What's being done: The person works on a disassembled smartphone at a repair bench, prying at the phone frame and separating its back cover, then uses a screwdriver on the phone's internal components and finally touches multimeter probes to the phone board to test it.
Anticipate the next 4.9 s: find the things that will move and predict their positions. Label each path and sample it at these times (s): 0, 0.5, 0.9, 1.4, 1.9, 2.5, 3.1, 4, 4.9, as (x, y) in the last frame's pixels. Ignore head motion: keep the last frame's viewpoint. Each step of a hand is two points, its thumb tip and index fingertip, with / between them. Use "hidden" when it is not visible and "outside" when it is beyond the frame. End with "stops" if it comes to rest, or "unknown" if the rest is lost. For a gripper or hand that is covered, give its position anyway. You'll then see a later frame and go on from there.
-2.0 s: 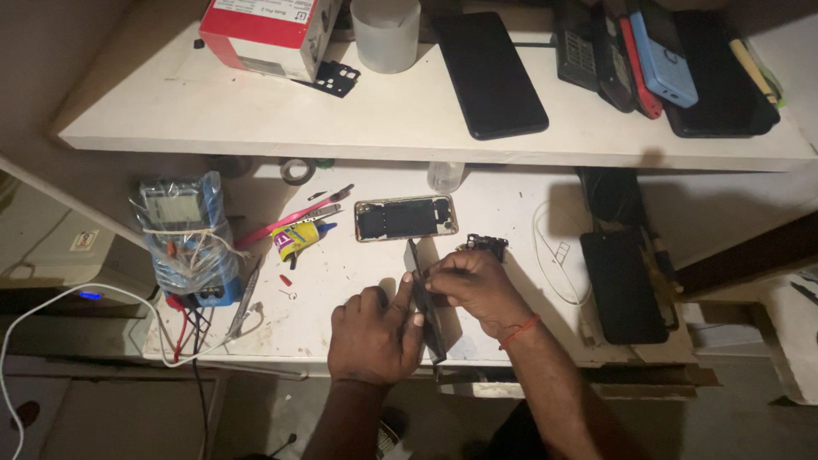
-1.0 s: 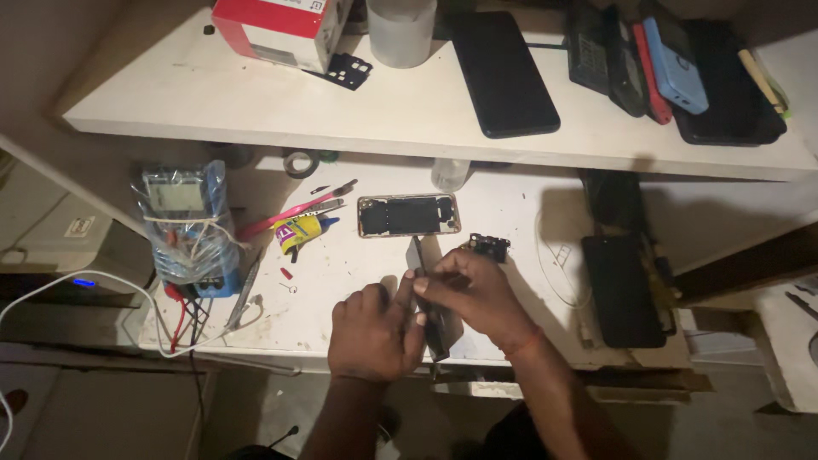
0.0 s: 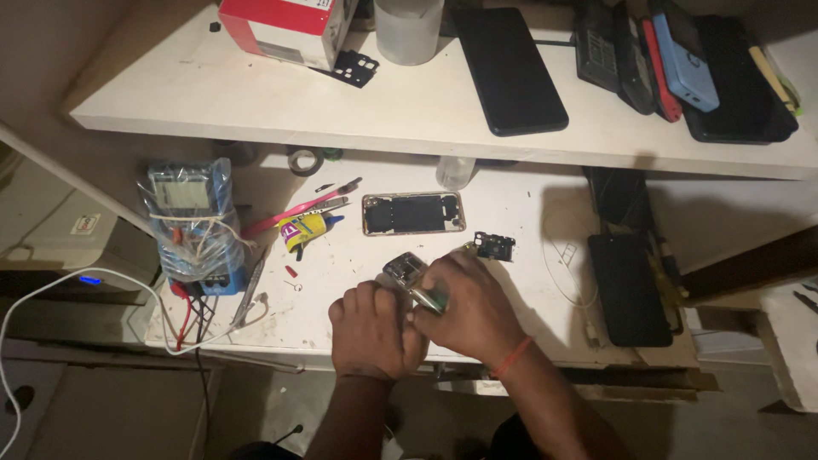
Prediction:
opened smartphone body: (428, 291) (433, 294) (435, 298) (440, 301) stops
phone battery with green sticker: (431, 296) (435, 297) (436, 294) (441, 302) (443, 304) (439, 303) (441, 303) stops
left hand: (411, 327)/(391, 298) (416, 329)/(400, 306) (418, 326)/(403, 310) (425, 327)/(404, 306) (424, 317)/(407, 299) (382, 319)/(383, 270) (382, 323)/(389, 277) (385, 320)/(381, 275) (382, 323)/(377, 277)
right hand: (420, 312)/(432, 289) (423, 315)/(432, 288) (429, 312)/(431, 287) (444, 286)/(442, 269) (455, 281)/(442, 273) (448, 284)/(435, 274) (449, 285)/(434, 280) (458, 279)/(442, 273) (457, 284)/(435, 274)

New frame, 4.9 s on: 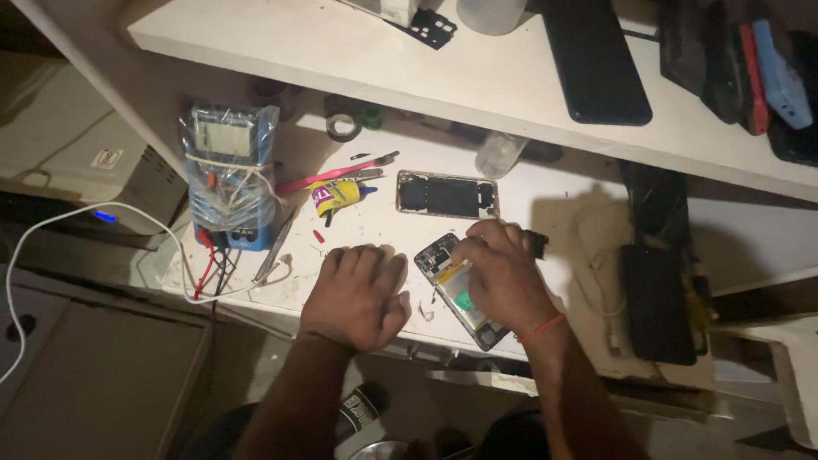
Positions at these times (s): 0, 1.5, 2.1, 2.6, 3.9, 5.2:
right hand: (476, 275)/(456, 262) (480, 260)/(464, 254) (476, 264)/(461, 259) (472, 264)/(459, 260) (467, 264)/(461, 255) (490, 283)/(496, 284)

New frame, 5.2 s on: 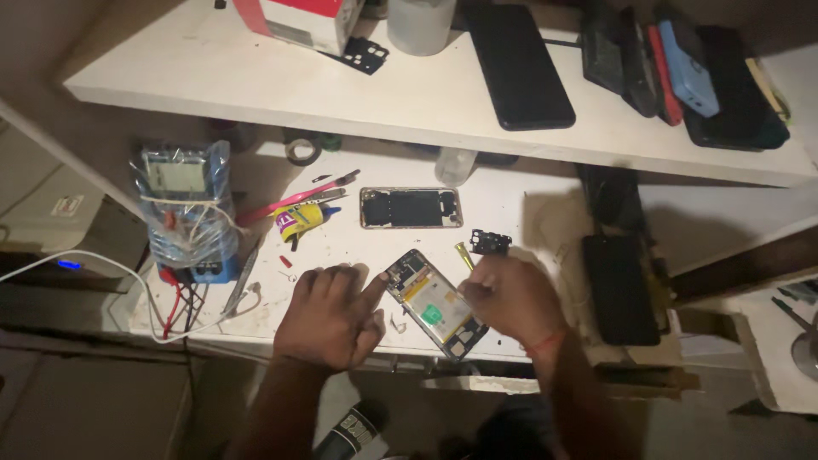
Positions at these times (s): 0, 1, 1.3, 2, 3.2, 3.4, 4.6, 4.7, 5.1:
thin metal pry tool: hidden hidden hidden hidden hidden hidden (494, 239) (486, 239) (459, 243)
pink toothbrush: (298, 198) (298, 198) (298, 198) (301, 202) (312, 209) (312, 210) (331, 209) stops
right hand: (464, 287)/(470, 287) (450, 268)/(451, 263) (402, 254)/(399, 247) (340, 202)/(337, 203) (351, 192)/(340, 197) (345, 191)/(341, 191) (486, 257)/(490, 242) (474, 258)/(477, 244) (445, 264)/(445, 252)

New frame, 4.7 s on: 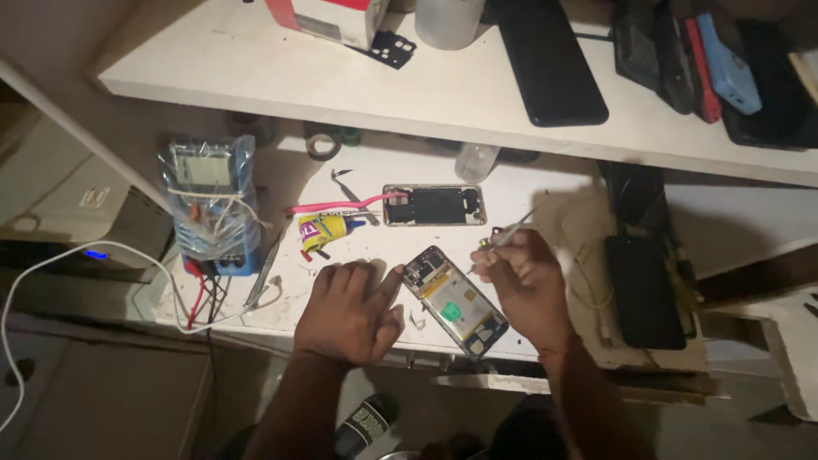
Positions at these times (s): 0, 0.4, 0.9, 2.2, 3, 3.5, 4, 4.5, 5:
phone battery with green sticker: (456, 304) (456, 304) (456, 304) (456, 304) (456, 304) (457, 314) (543, 272) (559, 293) (564, 308)
thin metal pry tool: (505, 238) (477, 240) (468, 239) (420, 230) (449, 227) (465, 220) (531, 217) (585, 214) (589, 214)
right hand: (492, 256)/(495, 242) (462, 262)/(463, 250) (455, 265)/(456, 253) (429, 251)/(416, 231) (450, 243)/(449, 231) (457, 232)/(462, 232) (582, 206)/(572, 214) (575, 225)/(582, 227) (578, 217)/(577, 229)

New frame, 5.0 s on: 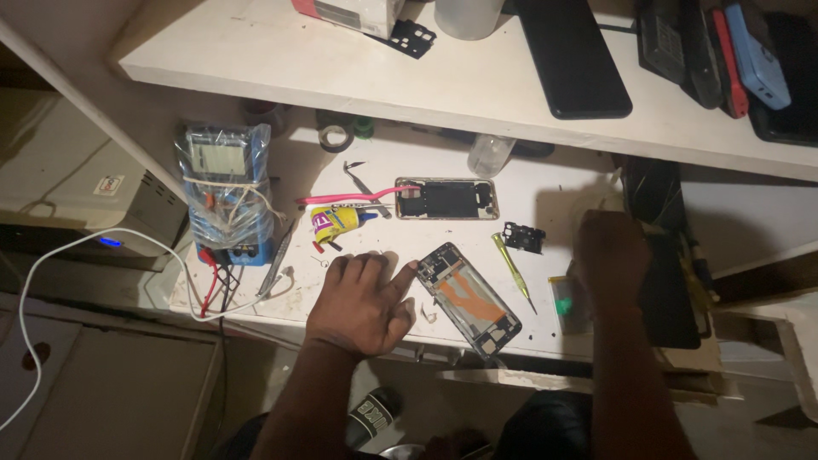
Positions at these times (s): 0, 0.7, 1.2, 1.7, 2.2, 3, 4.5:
thin metal pry tool: (601, 211) (527, 232) (488, 251) (503, 251) (506, 238) (494, 293) (501, 304)
right hand: (590, 214)/(588, 226) (530, 220)/(526, 222) (483, 255)/(479, 284) (502, 230)/(481, 264) (506, 228)/(487, 240) (477, 286)/(475, 275) (468, 296)/(467, 285)

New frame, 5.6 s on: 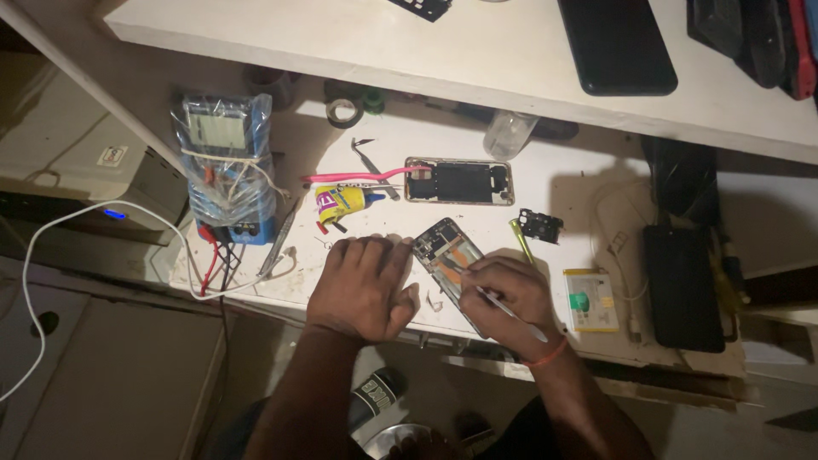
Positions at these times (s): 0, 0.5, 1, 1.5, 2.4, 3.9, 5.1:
thin metal pry tool: (504, 308) (501, 309) (506, 307) (493, 240) (507, 239) (538, 263) (561, 232)
right hand: (466, 291)/(467, 280) (460, 292)/(462, 283) (470, 286)/(465, 271) (503, 264)/(485, 236) (519, 260)/(511, 216) (552, 231)/(518, 216) (576, 235)/(546, 269)

